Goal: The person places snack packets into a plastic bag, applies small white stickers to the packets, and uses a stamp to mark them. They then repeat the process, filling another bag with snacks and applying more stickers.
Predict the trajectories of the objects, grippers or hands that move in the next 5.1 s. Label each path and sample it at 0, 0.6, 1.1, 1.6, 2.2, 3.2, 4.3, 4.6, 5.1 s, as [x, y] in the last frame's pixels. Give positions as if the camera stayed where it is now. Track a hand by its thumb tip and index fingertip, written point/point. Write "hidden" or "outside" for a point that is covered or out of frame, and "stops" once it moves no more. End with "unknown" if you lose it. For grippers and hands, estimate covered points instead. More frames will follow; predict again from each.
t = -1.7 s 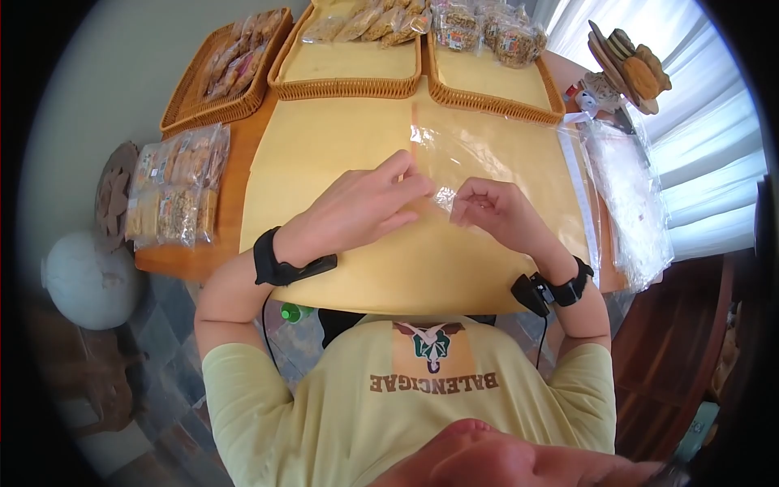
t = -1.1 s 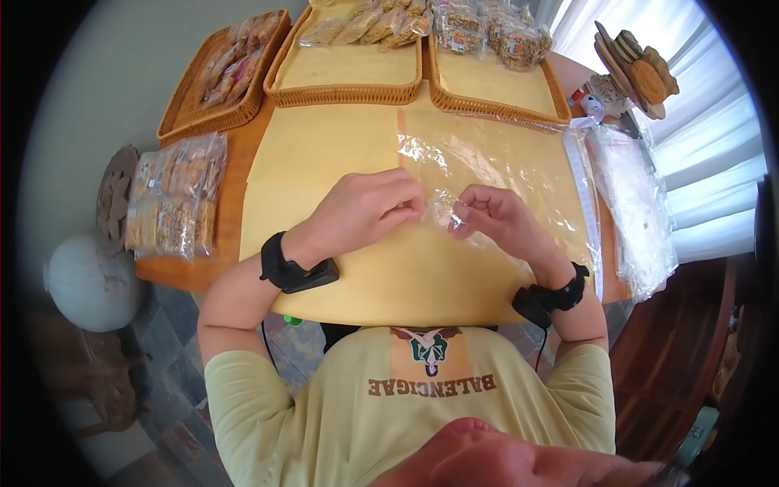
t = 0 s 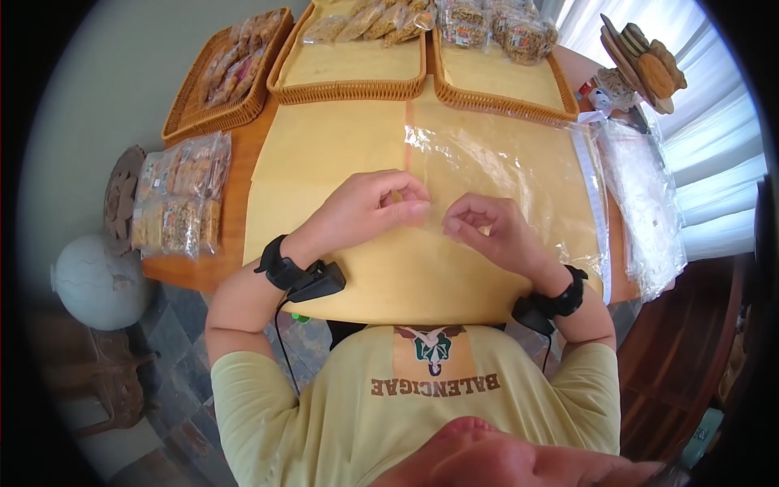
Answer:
clear plastic bag with red strip: [502, 183] [500, 185] [498, 184] [496, 192] [483, 186] [504, 193] [508, 195] [549, 225] [628, 240]
left hand: [421, 213]/[421, 199] [417, 228]/[417, 221] [408, 239]/[419, 209] [388, 246]/[393, 247] [392, 245]/[401, 246] [388, 264]/[430, 240] [396, 245]/[434, 212] [435, 217]/[447, 208] [532, 273]/[525, 277]
right hand: [450, 223]/[451, 221] [449, 228]/[448, 226] [448, 235]/[448, 229] [451, 257]/[430, 238] [447, 249]/[443, 244] [451, 188]/[432, 174] [528, 263]/[523, 251] [616, 230]/[623, 223] [724, 120]/[726, 90]

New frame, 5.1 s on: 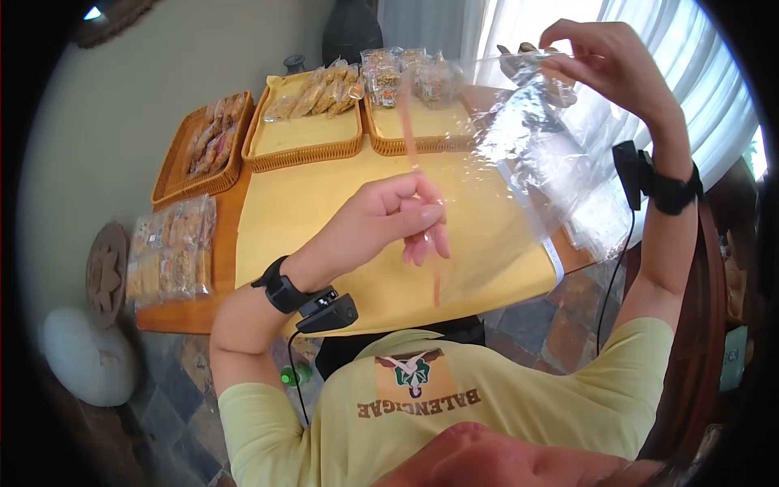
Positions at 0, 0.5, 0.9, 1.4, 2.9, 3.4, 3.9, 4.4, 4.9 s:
clear plastic bag with red strip: [499, 170] [485, 221] [479, 212] [491, 213] [502, 199] [506, 202] [505, 203] [491, 214] [486, 200]
round seed snack packet: [438, 84] [438, 84] [438, 84] [438, 84] [444, 90] [437, 94] [389, 216] [487, 199] [506, 198]
left hand: [437, 209]/[438, 218] [425, 203]/[420, 213] [433, 194]/[429, 204] [428, 182]/[422, 191] [437, 93]/[438, 77] [443, 93]/[433, 81] [401, 194]/[398, 192] [486, 185]/[486, 180] [483, 208]/[502, 190]
right hand: [552, 66]/[546, 46] [511, 137]/[502, 121] [457, 235]/[437, 225] [470, 213]/[465, 207] [464, 213]/[463, 208] [471, 215]/[469, 212] [467, 220]/[469, 216] [433, 253]/[429, 248] [441, 224]/[439, 221]

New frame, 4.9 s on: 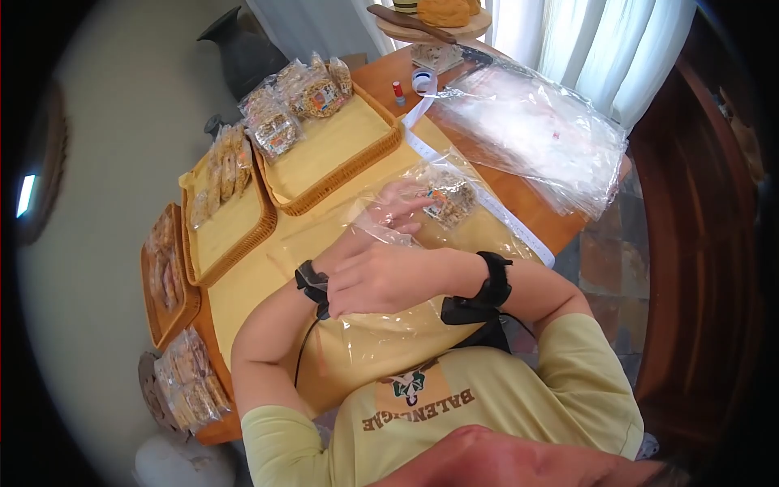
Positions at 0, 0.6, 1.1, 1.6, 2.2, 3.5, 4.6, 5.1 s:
clear plastic bag with red strip: [396, 253] [415, 249] [415, 247] [421, 248] [411, 259] [400, 234] [398, 240] [392, 240]
round seed snack packet: [447, 196] [459, 202] [452, 210] [442, 211] [443, 203] [419, 161] [425, 165] [425, 165]
left hand: [417, 234]/[431, 200] [431, 227]/[458, 187] [444, 237]/[455, 201] [434, 242]/[457, 202] [441, 223]/[441, 192] [407, 212]/[424, 183] [274, 133]/[271, 116] [276, 149]/[267, 118]
right hand: [347, 319]/[346, 313] [354, 324]/[353, 320] [353, 322]/[347, 321] [357, 333]/[349, 333] [336, 325]/[328, 322] [516, 212]/[513, 196] [518, 229]/[517, 207] [447, 306]/[428, 292]

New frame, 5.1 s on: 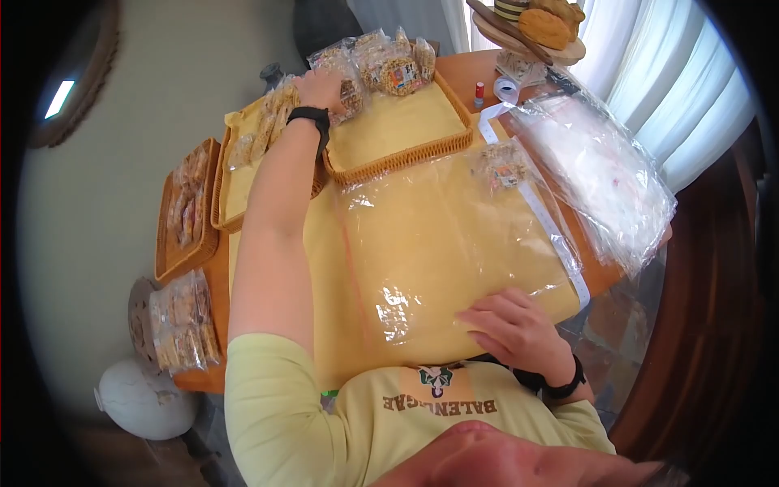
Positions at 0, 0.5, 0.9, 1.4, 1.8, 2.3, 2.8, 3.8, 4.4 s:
clear plastic bag with red strip: [450, 243] [442, 251] [439, 250] [451, 255] [467, 256] [471, 260] [479, 252] [427, 249] [407, 240]
round seed snack packet: [344, 95] [304, 169] [327, 280] [417, 271] [510, 248] [519, 265] [521, 237] [508, 225] [508, 225]
left hand: [340, 113]/[338, 79] [301, 177]/[283, 169] [320, 263]/[324, 261] [407, 251]/[423, 237] [489, 242]/[507, 214] [488, 271]/[516, 254] [482, 236]/[497, 224] [338, 276]/[357, 262] [238, 160]/[229, 142]
right hand: [484, 323]/[473, 305] [380, 340]/[375, 315] [374, 319]/[392, 314] [364, 337]/[384, 335] [363, 341]/[385, 334] [366, 338]/[388, 331] [370, 339]/[388, 334] [366, 326]/[384, 322] [362, 320]/[378, 311]

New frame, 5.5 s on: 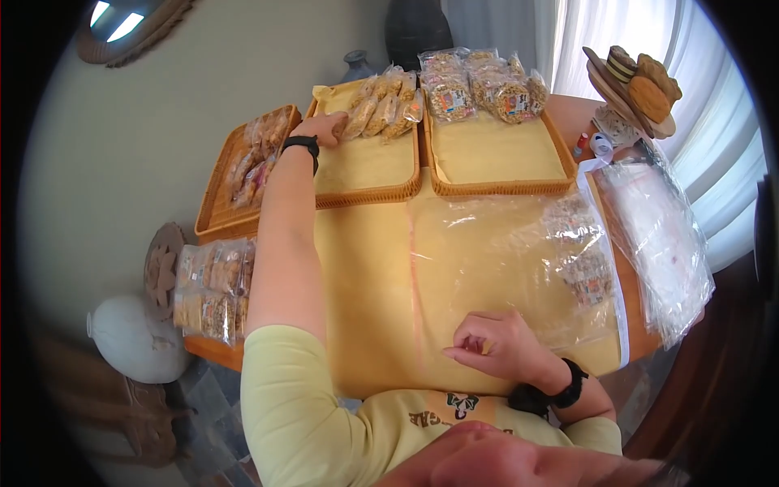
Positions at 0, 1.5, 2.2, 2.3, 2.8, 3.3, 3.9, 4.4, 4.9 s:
clear plastic bag with red strip: [511, 274] [567, 303] [562, 303] [539, 295] [541, 309] [535, 308] [528, 302] [534, 310] [550, 315]
golden cracker snack packet: [335, 127] [530, 314] [539, 313] [538, 313] [547, 339] [541, 331] [544, 307] [542, 303] [550, 336]
left hand: [330, 144]/[342, 118] [500, 339]/[536, 314] [523, 315]/[566, 310] [514, 325]/[564, 311] [533, 357]/[582, 338] [524, 329]/[574, 330] [520, 322]/[569, 309] [518, 312]/[566, 289] [536, 344]/[579, 345]
right hand: [448, 352]/[463, 348] [453, 364]/[471, 355] [467, 379]/[480, 367] [523, 386]/[537, 367] [585, 350]/[594, 346] [596, 354]/[582, 348] [546, 350]/[518, 363] [542, 362]/[516, 375] [547, 364]/[517, 383]

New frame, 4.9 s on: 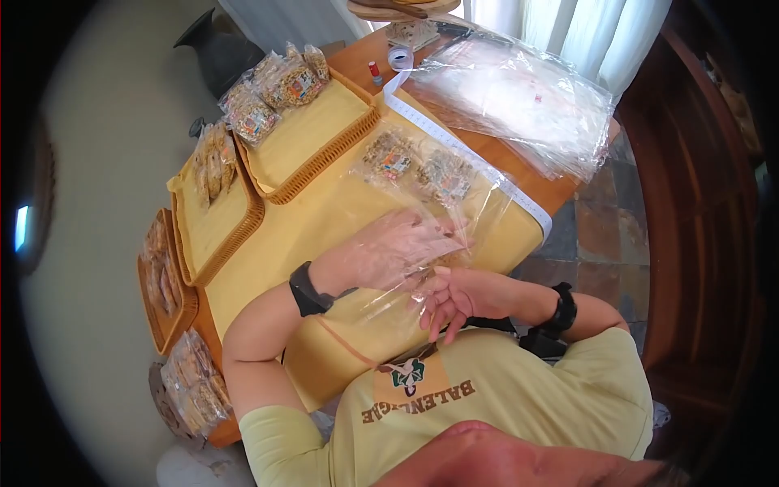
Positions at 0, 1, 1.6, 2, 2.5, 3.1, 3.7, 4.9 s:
clear plastic bag with red strip: [402, 237] [395, 257] [408, 252] [402, 244] [400, 246] [401, 245] [388, 247] [336, 245]
golden cracker snack packet: [426, 253] [414, 270] [462, 252] [442, 255] [471, 239] [494, 221] [474, 221] [428, 237]
left hand: [418, 268]/[462, 243] [419, 299]/[452, 246] [469, 268]/[498, 231] [434, 280]/[472, 244] [445, 259]/[481, 246] [467, 236]/[491, 214] [434, 245]/[467, 246] [200, 209]/[187, 190]
right hand: [433, 280]/[417, 313] [419, 314]/[412, 343] [418, 329]/[420, 360] [417, 315]/[416, 344] [415, 313]/[417, 343] [415, 326]/[422, 355] [424, 329]/[431, 363] [313, 331]/[320, 311]

